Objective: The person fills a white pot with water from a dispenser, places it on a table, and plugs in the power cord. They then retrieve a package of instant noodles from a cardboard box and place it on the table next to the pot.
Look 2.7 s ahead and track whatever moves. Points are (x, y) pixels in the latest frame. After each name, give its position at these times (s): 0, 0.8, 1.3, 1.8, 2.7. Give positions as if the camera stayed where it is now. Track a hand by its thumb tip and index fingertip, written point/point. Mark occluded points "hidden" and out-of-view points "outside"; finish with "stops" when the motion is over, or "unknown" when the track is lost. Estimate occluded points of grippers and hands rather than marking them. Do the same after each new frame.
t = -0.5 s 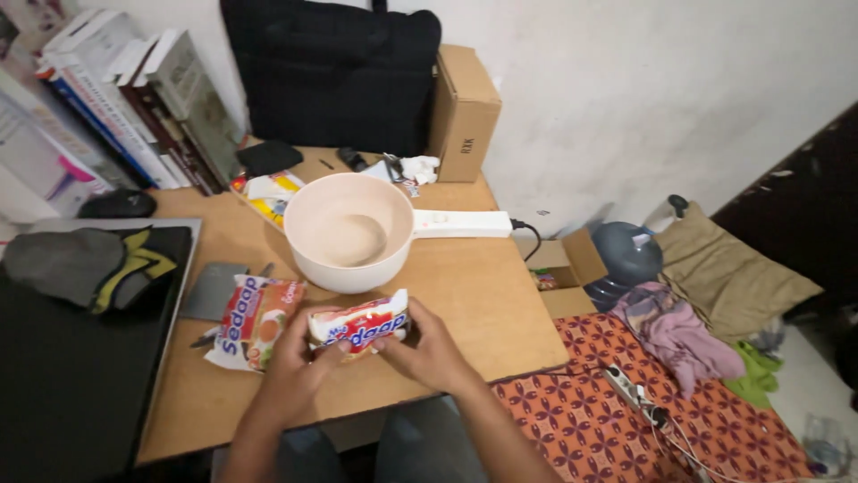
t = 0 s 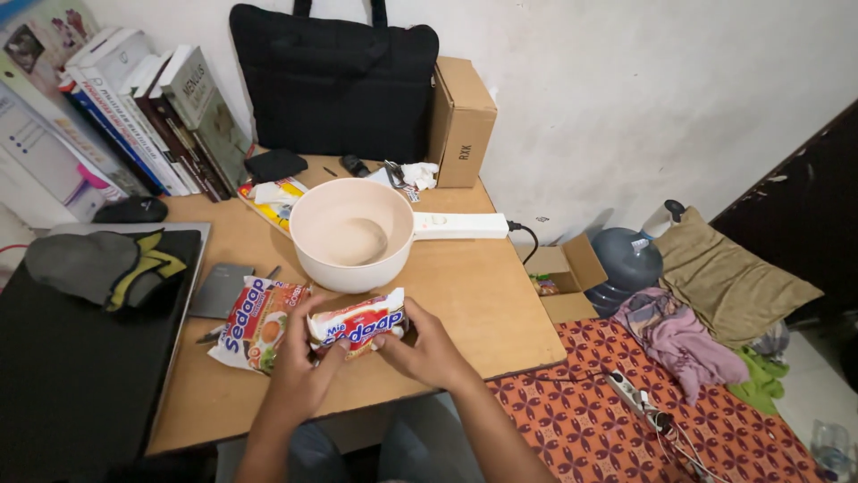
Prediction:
white Mie Sedaap instant noodle packet: (357, 326) (367, 318) (378, 331) (388, 341) (373, 329)
left hand: (347, 341)/(329, 299) (341, 331)/(326, 299) (317, 321)/(324, 320) (315, 313)/(324, 311) (302, 304)/(303, 297)
right hand: (374, 337)/(373, 304) (391, 322)/(396, 297) (416, 307)/(419, 308) (448, 303)/(445, 310) (436, 326)/(439, 293)

